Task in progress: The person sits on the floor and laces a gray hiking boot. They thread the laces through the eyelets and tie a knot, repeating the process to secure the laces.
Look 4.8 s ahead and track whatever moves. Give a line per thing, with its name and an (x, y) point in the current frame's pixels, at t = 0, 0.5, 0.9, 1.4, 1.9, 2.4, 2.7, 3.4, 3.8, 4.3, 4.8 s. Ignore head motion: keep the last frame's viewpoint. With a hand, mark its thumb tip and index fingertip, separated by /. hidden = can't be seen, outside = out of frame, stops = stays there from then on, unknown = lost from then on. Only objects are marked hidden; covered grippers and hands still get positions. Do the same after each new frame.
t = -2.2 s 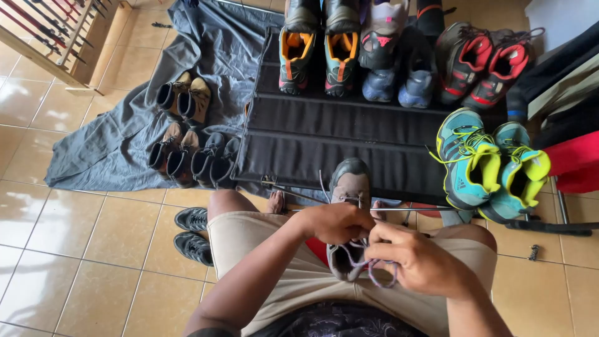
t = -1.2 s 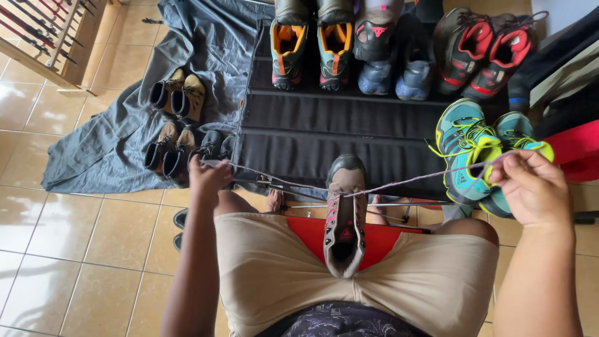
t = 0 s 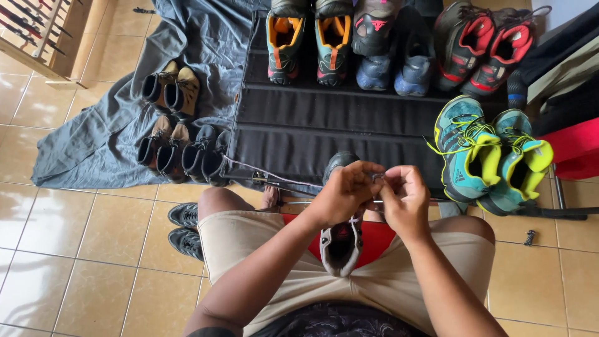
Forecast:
gray-purple shoelace: (360, 190) (357, 189) (366, 184) (364, 186) (361, 187) (345, 192) (344, 193) (342, 192) stops
left hand: (379, 187)/(383, 170) (351, 158)/(344, 141) (346, 212)/(348, 203) (350, 214)/(351, 202) (347, 210)/(347, 206) (156, 164)/(158, 167) (271, 186)/(274, 172) (273, 193)/(269, 200) (308, 197)/(305, 177) (331, 199)/(323, 212) (321, 189)/(320, 199)
right hand: (384, 182)/(387, 176) (361, 205)/(361, 211) (368, 206)/(369, 201) (364, 205)/(363, 198) (355, 202)/(352, 200) (374, 189)/(374, 190) (369, 201)/(369, 198) (368, 191)/(362, 204) (366, 193)/(367, 198) (349, 203)/(356, 191) (354, 202)/(359, 192)

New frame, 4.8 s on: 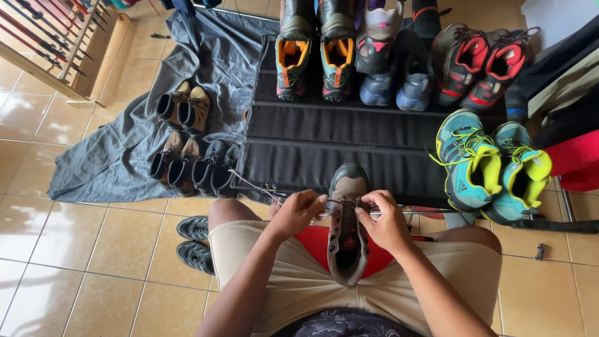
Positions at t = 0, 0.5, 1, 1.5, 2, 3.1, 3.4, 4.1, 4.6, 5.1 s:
left hand: (327, 198)/(326, 208) (312, 160)/(323, 160) (325, 190)/(321, 174) (334, 208)/(329, 208) (333, 210)/(326, 210) (332, 208)/(335, 203) (331, 209)/(334, 195) (338, 209)/(342, 195) (351, 233)/(339, 190) (347, 223)/(341, 197)
right hand: (359, 211)/(364, 201) (353, 220)/(343, 222) (367, 213)/(356, 204) (352, 208)/(349, 197) (345, 216)/(339, 188) (344, 216)/(340, 186) (344, 216)/(340, 186) (342, 217)/(342, 185) (366, 207)/(368, 187) (349, 216)/(344, 200)

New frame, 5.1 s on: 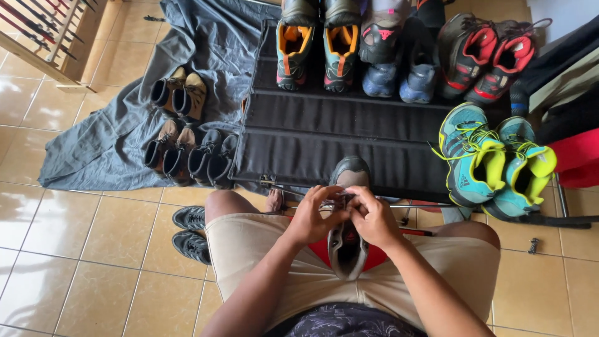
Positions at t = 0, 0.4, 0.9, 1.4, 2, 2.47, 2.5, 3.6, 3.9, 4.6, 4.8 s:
gray-purple shoelace: (343, 198) (367, 204) (348, 197) (364, 201) (356, 207) (354, 204) (354, 204) (358, 204) (359, 203) (382, 204) (373, 203)
left hand: (349, 217)/(343, 191) (346, 223)/(332, 179) (350, 223)/(323, 174) (349, 222)/(329, 175) (344, 220)/(333, 206) (339, 212)/(332, 210) (340, 212)/(333, 211) (365, 242)/(358, 228) (358, 237)/(358, 232) (384, 220)/(390, 183) (365, 189)/(370, 185)
right hand: (351, 210)/(346, 193) (432, 201)/(430, 191) (354, 203)/(360, 202) (393, 204)/(388, 192) (387, 221)/(383, 211) (370, 213)/(372, 218) (370, 213)/(373, 218) (367, 222)/(372, 204) (365, 221)/(372, 203) (390, 211)/(386, 205) (411, 201)/(407, 196)

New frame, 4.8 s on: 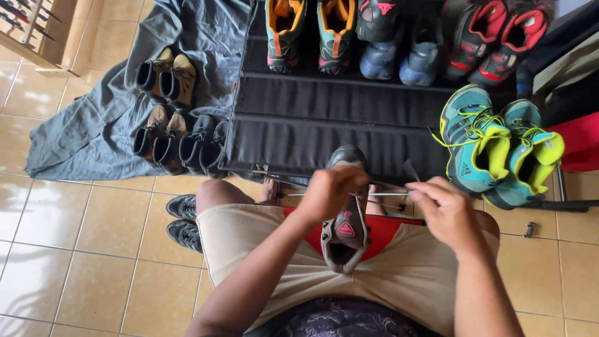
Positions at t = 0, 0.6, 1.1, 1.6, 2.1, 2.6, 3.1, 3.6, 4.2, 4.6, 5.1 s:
gray-purple shoelace: (370, 194) (364, 191) (362, 189) (359, 190) (356, 191) (355, 190) (338, 195) (344, 195) stops
left hand: (361, 180)/(367, 175) (371, 201)/(365, 196) (358, 213)/(360, 203) (357, 218)/(359, 205) (356, 216)/(360, 206) (354, 217)/(355, 212) (211, 158)/(214, 163) (317, 202)/(323, 191) (313, 214)/(310, 213) (333, 205)/(327, 199) (324, 205)/(332, 190)
right hand: (411, 192)/(406, 186) (374, 193)/(370, 189) (377, 199)/(376, 194) (364, 203)/(368, 198) (358, 208)/(364, 206) (354, 209)/(360, 208) (364, 203)/(367, 206) (362, 209)/(364, 204) (360, 218)/(367, 195) (359, 216)/(364, 193) (362, 210)/(368, 192)

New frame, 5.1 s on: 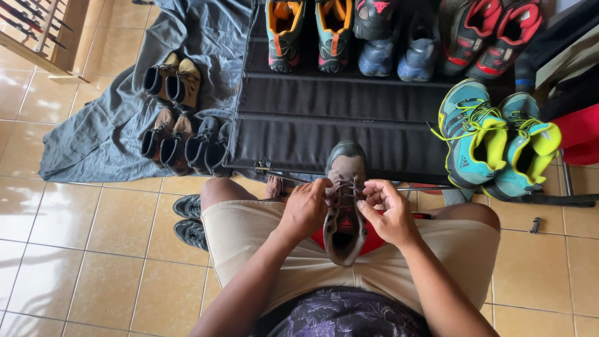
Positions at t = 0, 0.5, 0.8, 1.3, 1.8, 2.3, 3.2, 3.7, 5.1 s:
left hand: (323, 200)/(330, 186) (328, 201)/(341, 178) (338, 191)/(332, 149) (298, 174)/(298, 159) (353, 184)/(350, 168) (326, 193)/(320, 198) (331, 196)/(325, 198) (345, 217)/(332, 196) (316, 205)/(323, 192)
right hand: (360, 204)/(366, 186) (358, 201)/(360, 190) (338, 217)/(341, 206) (400, 199)/(391, 193) (343, 186)/(339, 187) (346, 200)/(345, 189) (342, 206)/(338, 181) (357, 195)/(352, 184) (409, 208)/(403, 202)

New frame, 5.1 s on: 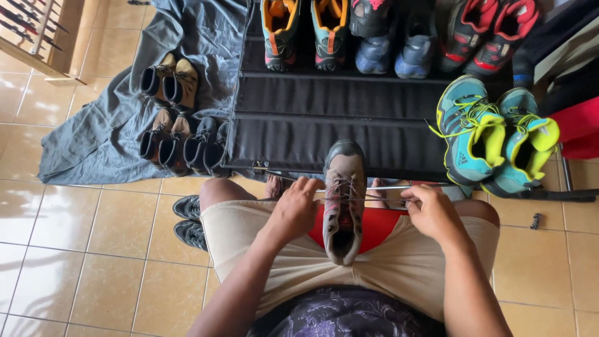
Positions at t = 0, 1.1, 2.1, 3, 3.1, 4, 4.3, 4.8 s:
gray-purple shoelace: (348, 192) (354, 193) (359, 197) (348, 188) (349, 187) (334, 193) (333, 190) (340, 186)
left hand: (316, 203)/(323, 190) (349, 219)/(349, 212) (336, 223)/(341, 209) (332, 226)/(350, 212) (333, 227)/(350, 213) (326, 228)/(348, 212) (327, 226)/(349, 212) (334, 219)/(343, 208)
right hand: (409, 205)/(403, 199) (361, 213)/(360, 192) (466, 215)/(458, 208) (370, 186)/(362, 183) (378, 190)/(362, 181) (331, 190)/(329, 184) (334, 198)/(332, 198) (351, 202)/(340, 187)

